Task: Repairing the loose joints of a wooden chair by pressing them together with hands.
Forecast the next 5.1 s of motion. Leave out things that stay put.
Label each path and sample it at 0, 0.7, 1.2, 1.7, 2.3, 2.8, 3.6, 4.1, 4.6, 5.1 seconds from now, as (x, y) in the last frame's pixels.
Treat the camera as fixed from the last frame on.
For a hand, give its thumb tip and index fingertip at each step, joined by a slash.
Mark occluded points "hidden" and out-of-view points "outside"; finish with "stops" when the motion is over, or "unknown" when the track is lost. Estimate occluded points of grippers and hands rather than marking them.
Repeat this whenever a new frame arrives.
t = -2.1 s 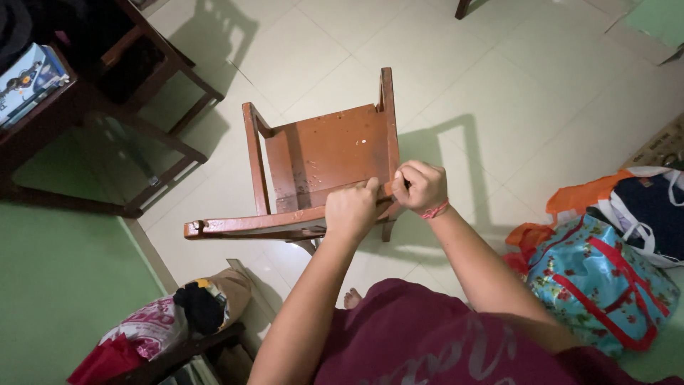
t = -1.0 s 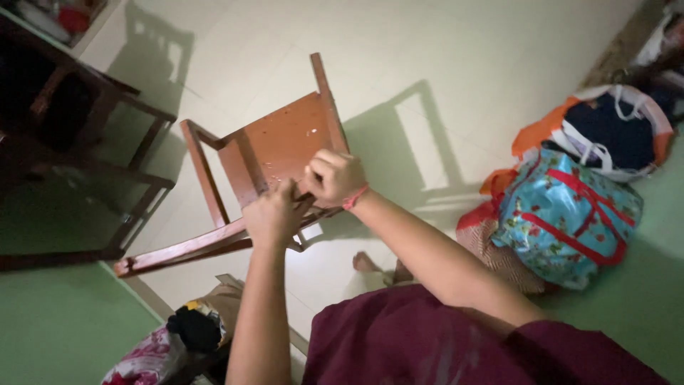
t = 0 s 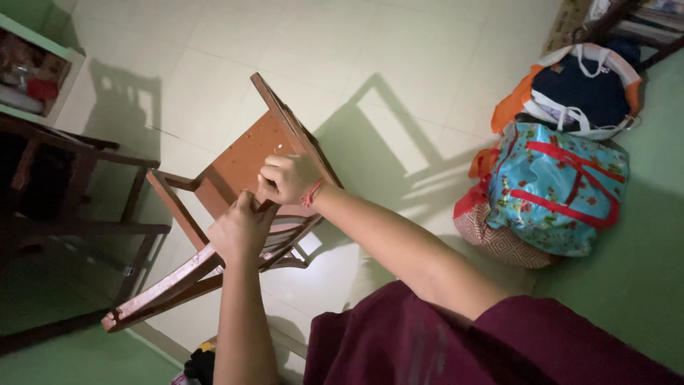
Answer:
brown wooden armchair: (248, 176) (217, 202) (185, 224) (162, 224) (148, 217) (150, 214) (167, 213) (189, 186) (193, 173) (193, 164)
left hand: (276, 202)/(251, 211) (268, 217)/(245, 197) (88, 309)/(90, 305) (109, 276)/(130, 285) (94, 261)/(117, 274) (87, 255)/(108, 263) (98, 273)/(84, 277) (247, 205)/(218, 206) (245, 203)/(217, 210) (245, 194)/(218, 203)
right hand: (259, 177)/(271, 180) (266, 176)/(278, 179) (171, 307)/(158, 272) (145, 296)/(164, 270) (132, 281)/(154, 256) (122, 274)/(145, 248) (206, 217)/(225, 197) (242, 156)/(260, 163) (236, 156)/(252, 164) (238, 146)/(251, 153)

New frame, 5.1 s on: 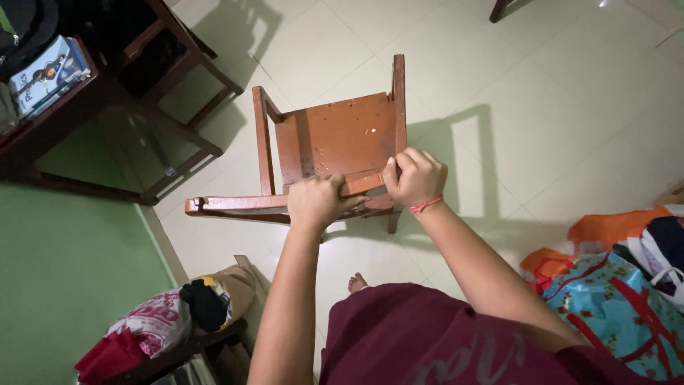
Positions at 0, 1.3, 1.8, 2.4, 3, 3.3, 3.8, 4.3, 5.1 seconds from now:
brown wooden armchair: (337, 149) (318, 160) (288, 166) (259, 152) (248, 144) (246, 142) (252, 141) (268, 150) (305, 144)
left hand: (366, 201)/(334, 194) (374, 198)/(347, 189) (246, 189)/(231, 191) (213, 170)/(221, 187) (204, 160)/(207, 180) (201, 156)/(205, 176) (195, 149)/(201, 167) (198, 158)/(205, 155) (352, 201)/(334, 174)
right hand: (392, 158)/(398, 170) (404, 157)/(410, 165) (376, 181)/(382, 178) (239, 201)/(263, 188) (227, 192)/(252, 182) (225, 187)/(250, 178) (219, 181)/(243, 170) (234, 197)/(251, 178) (369, 155)/(386, 170)

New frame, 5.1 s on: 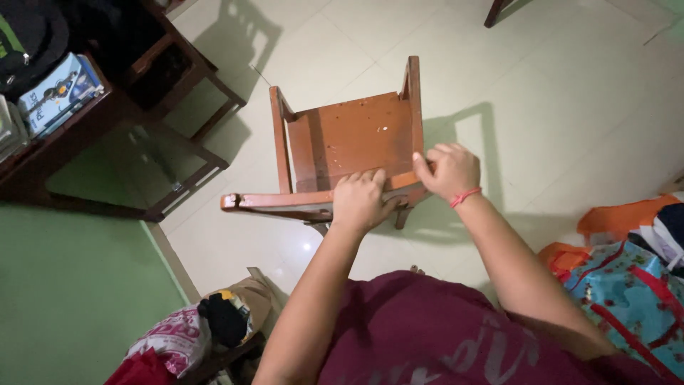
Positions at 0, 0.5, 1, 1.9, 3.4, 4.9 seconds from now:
brown wooden armchair: (351, 148) (370, 137) (373, 124) (367, 119) (290, 140) (280, 127)
left hand: (401, 201)/(381, 176) (405, 192)/(377, 188) (402, 179)/(376, 171) (417, 159)/(390, 158) (247, 161)/(261, 178) (237, 141)/(241, 154)
right hand: (417, 155)/(432, 169) (421, 153)/(434, 167) (421, 139)/(431, 153) (435, 122)/(444, 133) (267, 194)/(279, 177) (257, 169)/(267, 156)

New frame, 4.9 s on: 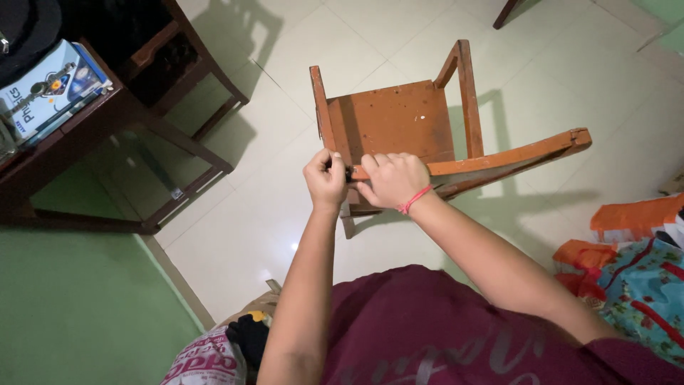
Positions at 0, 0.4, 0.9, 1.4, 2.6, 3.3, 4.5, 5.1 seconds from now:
brown wooden armchair: (388, 137) (396, 147) (444, 155) (490, 145) (496, 136) (480, 123) (467, 120) (447, 125)
left hand: (335, 154)/(337, 168) (344, 155)/(338, 163) (466, 179)/(462, 160) (546, 175)/(547, 155) (567, 170)/(562, 133) (566, 152)/(529, 149) (589, 125)/(554, 116) (406, 153)/(394, 151)
right hand: (359, 185)/(375, 171) (367, 184)/(371, 161) (470, 199)/(481, 202) (551, 177)/(584, 116) (564, 143)/(560, 129) (563, 122)/(543, 138) (568, 102)/(551, 117) (569, 109)/(567, 102)

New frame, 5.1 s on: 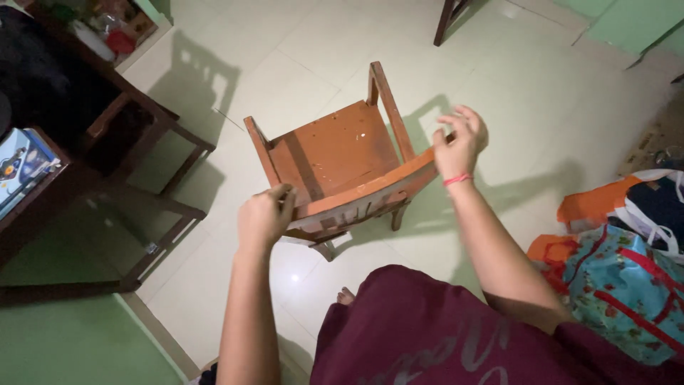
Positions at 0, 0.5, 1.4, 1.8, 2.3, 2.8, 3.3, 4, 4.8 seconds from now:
brown wooden armchair: (333, 160) (299, 161) (271, 154) (269, 149) (274, 152) (293, 157) (322, 154) (339, 154) (333, 139)
left hand: (297, 192)/(291, 191) (264, 195)/(270, 194) (253, 180)/(259, 181) (245, 173)/(251, 176) (235, 165)/(241, 168) (242, 186)/(249, 190) (280, 181)/(272, 173) (391, 211)/(374, 206) (390, 189)/(371, 186)
right hand: (443, 129)/(439, 123) (280, 228)/(305, 202) (268, 211)/(298, 194) (259, 204)/(288, 189) (250, 198)/(278, 183) (276, 201)/(296, 180) (428, 141)/(436, 142) (425, 166)/(438, 172) (432, 146)/(429, 157)

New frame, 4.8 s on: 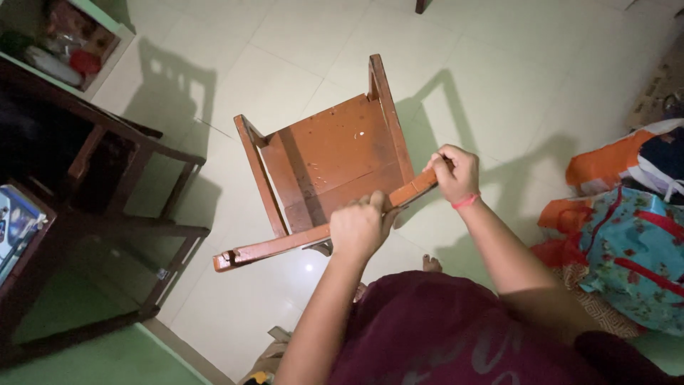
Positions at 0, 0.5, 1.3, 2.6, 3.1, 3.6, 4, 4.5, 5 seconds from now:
brown wooden armchair: (329, 164) (331, 150) (349, 167) (261, 188) (248, 181) (249, 176) (258, 180) (281, 184) (316, 164)
left hand: (400, 211)/(378, 209) (405, 194)/(384, 191) (415, 204)/(394, 202) (240, 224)/(241, 235) (231, 214)/(229, 229) (217, 204)/(217, 218) (215, 205)/(218, 217) (225, 234)/(231, 239) (297, 196)/(289, 190)
right hand: (437, 155)/(436, 167) (441, 137)/(440, 149) (446, 147)/(448, 158) (265, 244)/(289, 228) (252, 235)/(278, 221) (238, 226)/(263, 212) (242, 226)/(266, 210) (257, 258)/(272, 228) (428, 154)/(425, 154)

